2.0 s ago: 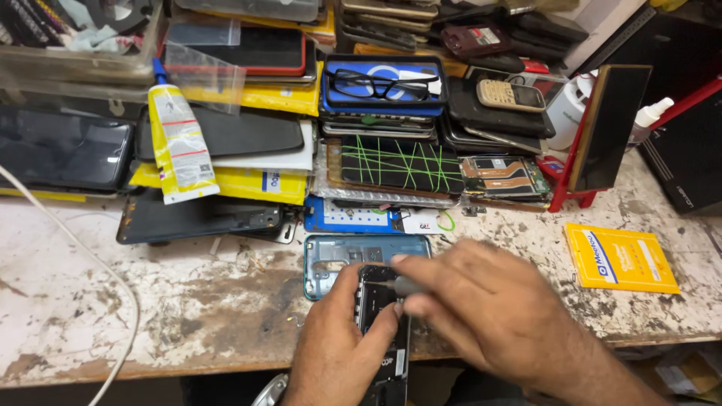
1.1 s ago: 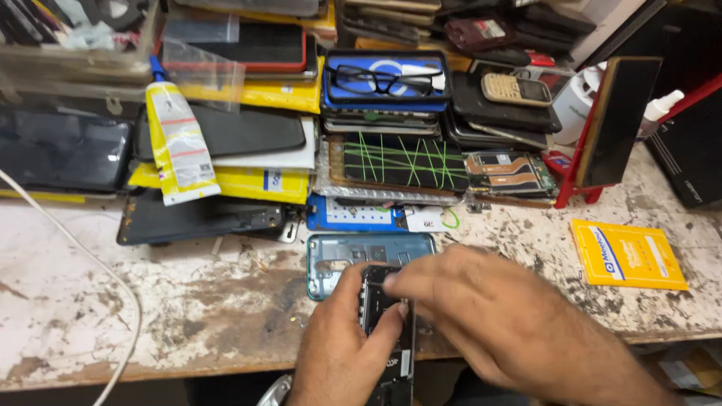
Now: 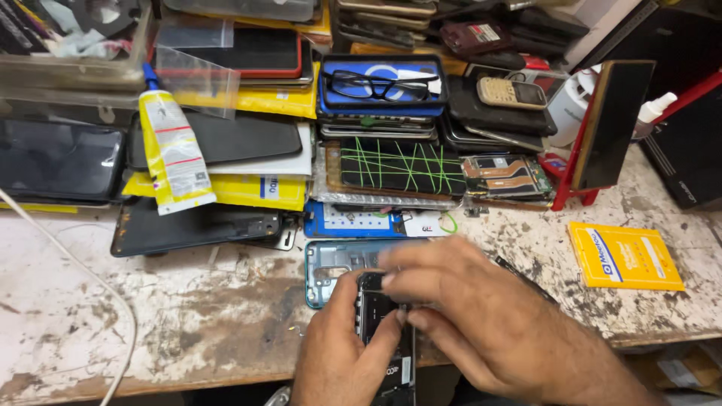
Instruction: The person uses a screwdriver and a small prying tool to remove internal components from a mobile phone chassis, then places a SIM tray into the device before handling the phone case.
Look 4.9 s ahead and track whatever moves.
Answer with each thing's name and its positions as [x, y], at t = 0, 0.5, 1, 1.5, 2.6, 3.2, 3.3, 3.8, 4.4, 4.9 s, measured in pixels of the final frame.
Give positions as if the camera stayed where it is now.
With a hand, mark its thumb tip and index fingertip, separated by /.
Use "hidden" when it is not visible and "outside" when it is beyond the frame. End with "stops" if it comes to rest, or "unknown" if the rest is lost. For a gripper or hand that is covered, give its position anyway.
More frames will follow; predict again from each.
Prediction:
opened black smartphone chassis: [385, 348] [391, 343] [352, 334] [350, 328] [359, 316] [366, 312] [367, 316] [370, 322] [370, 323] [375, 318]
small silver screwdriver: hidden hidden [513, 237] [447, 244] [463, 237] [463, 243] [462, 253] [454, 267] [456, 269] [461, 253]
left hand: [395, 313]/[381, 270] [401, 311]/[379, 265] [351, 289]/[320, 239] [344, 288]/[314, 239] [356, 281]/[359, 272] [375, 273]/[373, 250] [384, 274]/[380, 246] [381, 275]/[385, 265] stops
right hand: [414, 323]/[405, 295] [401, 314]/[393, 275] [500, 242]/[518, 208] [432, 253]/[435, 229] [448, 246]/[453, 224] [456, 255]/[464, 229] [455, 268]/[468, 236] [445, 282]/[457, 251] [444, 284]/[458, 252] [452, 269]/[460, 242]

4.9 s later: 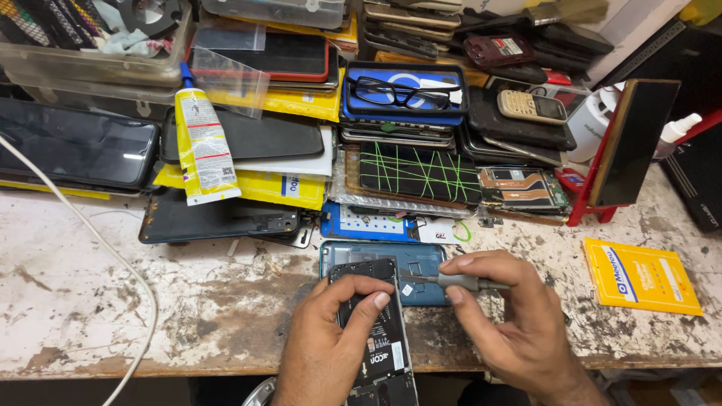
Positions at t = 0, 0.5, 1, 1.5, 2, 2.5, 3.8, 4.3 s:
opened black smartphone chassis: [372, 341] [372, 341] [374, 341] [376, 341] [375, 342] [375, 340] [383, 347] [386, 348]
small silver screwdriver: [465, 282] [446, 285] [458, 279] [458, 281] [452, 283] [448, 267] [446, 280] [452, 279]
left hand: [382, 296]/[385, 287] [386, 299]/[390, 291] [387, 292]/[388, 289] [385, 296]/[389, 287] [388, 295]/[393, 288] [387, 298]/[389, 287] [395, 304]/[396, 299] [395, 306]/[397, 297]
right hand: [454, 297]/[464, 270] [436, 302]/[435, 281] [451, 296]/[455, 271] [449, 296]/[453, 273] [438, 298]/[436, 275] [452, 285]/[462, 262] [446, 287]/[437, 263] [458, 282]/[451, 254]

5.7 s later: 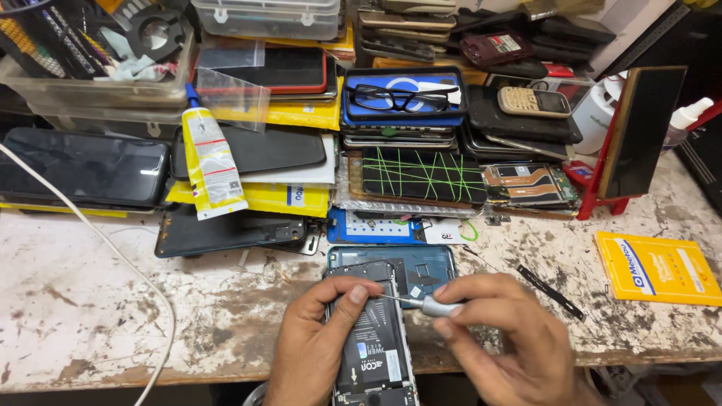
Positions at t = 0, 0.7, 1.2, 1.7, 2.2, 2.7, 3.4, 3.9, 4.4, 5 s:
opened black smartphone chassis: [370, 344] [371, 345] [371, 345] [371, 346] [380, 351] [381, 351] [381, 354] [385, 351] [386, 349] [384, 344]
small silver screwdriver: [440, 307] [433, 304] [441, 306] [439, 309] [433, 290] [422, 288] hidden hidden hidden hidden
left hand: [361, 293]/[377, 293] [364, 291]/[379, 299] [370, 297]/[378, 298] [375, 299]/[380, 298] [385, 312]/[354, 235] [385, 312]/[355, 233] [388, 315]/[361, 232] stops
right hand: [441, 330]/[459, 318] [430, 324]/[451, 310] [438, 328]/[458, 313] [435, 329]/[455, 318] [437, 312]/[452, 296] [426, 311]/[437, 293] [420, 317]/[413, 294] [427, 323]/[417, 296] [419, 280]/[421, 263] [403, 311]/[393, 285]

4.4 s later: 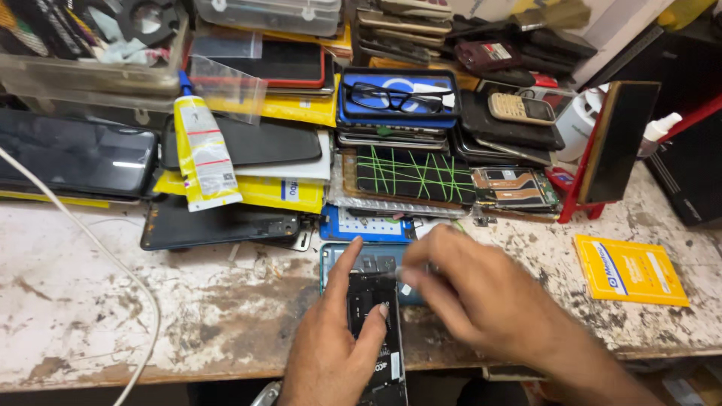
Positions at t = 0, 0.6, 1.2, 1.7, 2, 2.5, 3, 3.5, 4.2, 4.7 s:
opened black smartphone chassis: [376, 347] [374, 343] [373, 341] [351, 314] [350, 317] [356, 315] [358, 323] [359, 322] [367, 328] [366, 327]
small silver screwdriver: hidden hidden [449, 246] [459, 259] [455, 253] [462, 256] [446, 293] [449, 293] [428, 280] [411, 277]
left hand: [378, 313]/[353, 234] [378, 309]/[354, 231] [380, 299]/[351, 224] [357, 313]/[353, 269] [361, 307]/[359, 277] [371, 297]/[374, 283] [374, 292]/[379, 286] [371, 294]/[377, 291] [382, 316]/[385, 303] [385, 310]/[390, 299]
right hand: [412, 280]/[414, 263] [398, 309]/[389, 283] [436, 257]/[440, 233] [450, 266]/[459, 251] [444, 258]/[450, 245] [451, 264]/[458, 247] [439, 302]/[461, 277] [441, 304]/[460, 279] [422, 293]/[431, 271] [412, 294]/[419, 274]

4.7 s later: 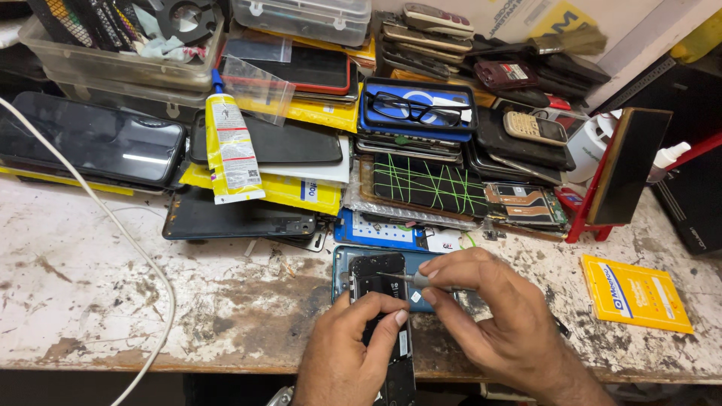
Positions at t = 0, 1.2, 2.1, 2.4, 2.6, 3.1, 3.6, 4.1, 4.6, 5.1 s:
small silver screwdriver: [431, 281] hidden hidden [421, 270] [414, 271] [420, 267] [421, 266] [423, 263] [404, 271] [441, 308]
left hand: [400, 314]/[405, 303] [396, 318]/[401, 306] [392, 317]/[396, 304] [392, 320]/[397, 306] [394, 317]/[396, 309] [392, 317]/[397, 304] [392, 315]/[396, 303] [392, 314]/[396, 302] [388, 311]/[393, 300] [383, 302]/[392, 293]
right hand: [431, 298]/[441, 278] [430, 291]/[430, 274] [424, 298]/[416, 281] [413, 269]/[422, 249] [423, 278]/[422, 262] [417, 257]/[415, 233] [422, 270]/[418, 249] [415, 272]/[414, 247] [415, 285]/[413, 266] [451, 325]/[466, 312]

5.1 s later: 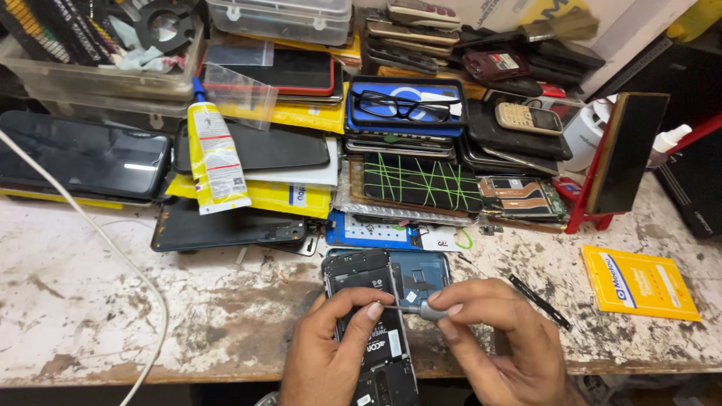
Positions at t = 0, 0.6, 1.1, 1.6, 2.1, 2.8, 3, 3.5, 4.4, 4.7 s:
opened black smartphone chassis: [370, 332] [370, 332] [370, 333] [367, 332] [369, 336] [368, 337] [367, 336] [330, 284] stops
small silver screwdriver: [437, 311] [433, 310] [430, 313] [433, 312] [434, 314] [432, 316] [438, 308] [471, 328] [452, 323] [452, 322]
left hand: [377, 306]/[387, 295] [377, 307]/[387, 295] [376, 307]/[388, 297] [374, 305]/[385, 297] [374, 306]/[387, 299] [374, 307]/[386, 307] [368, 305]/[378, 270] [342, 305]/[300, 234] stops
right hand: [448, 328]/[462, 314] [442, 326]/[457, 312] [438, 335]/[448, 318] [442, 332]/[459, 320] [442, 336]/[459, 324] [439, 337]/[456, 324] [447, 329]/[467, 318] [479, 340]/[498, 330] [461, 347]/[472, 339] [459, 343]/[472, 335]

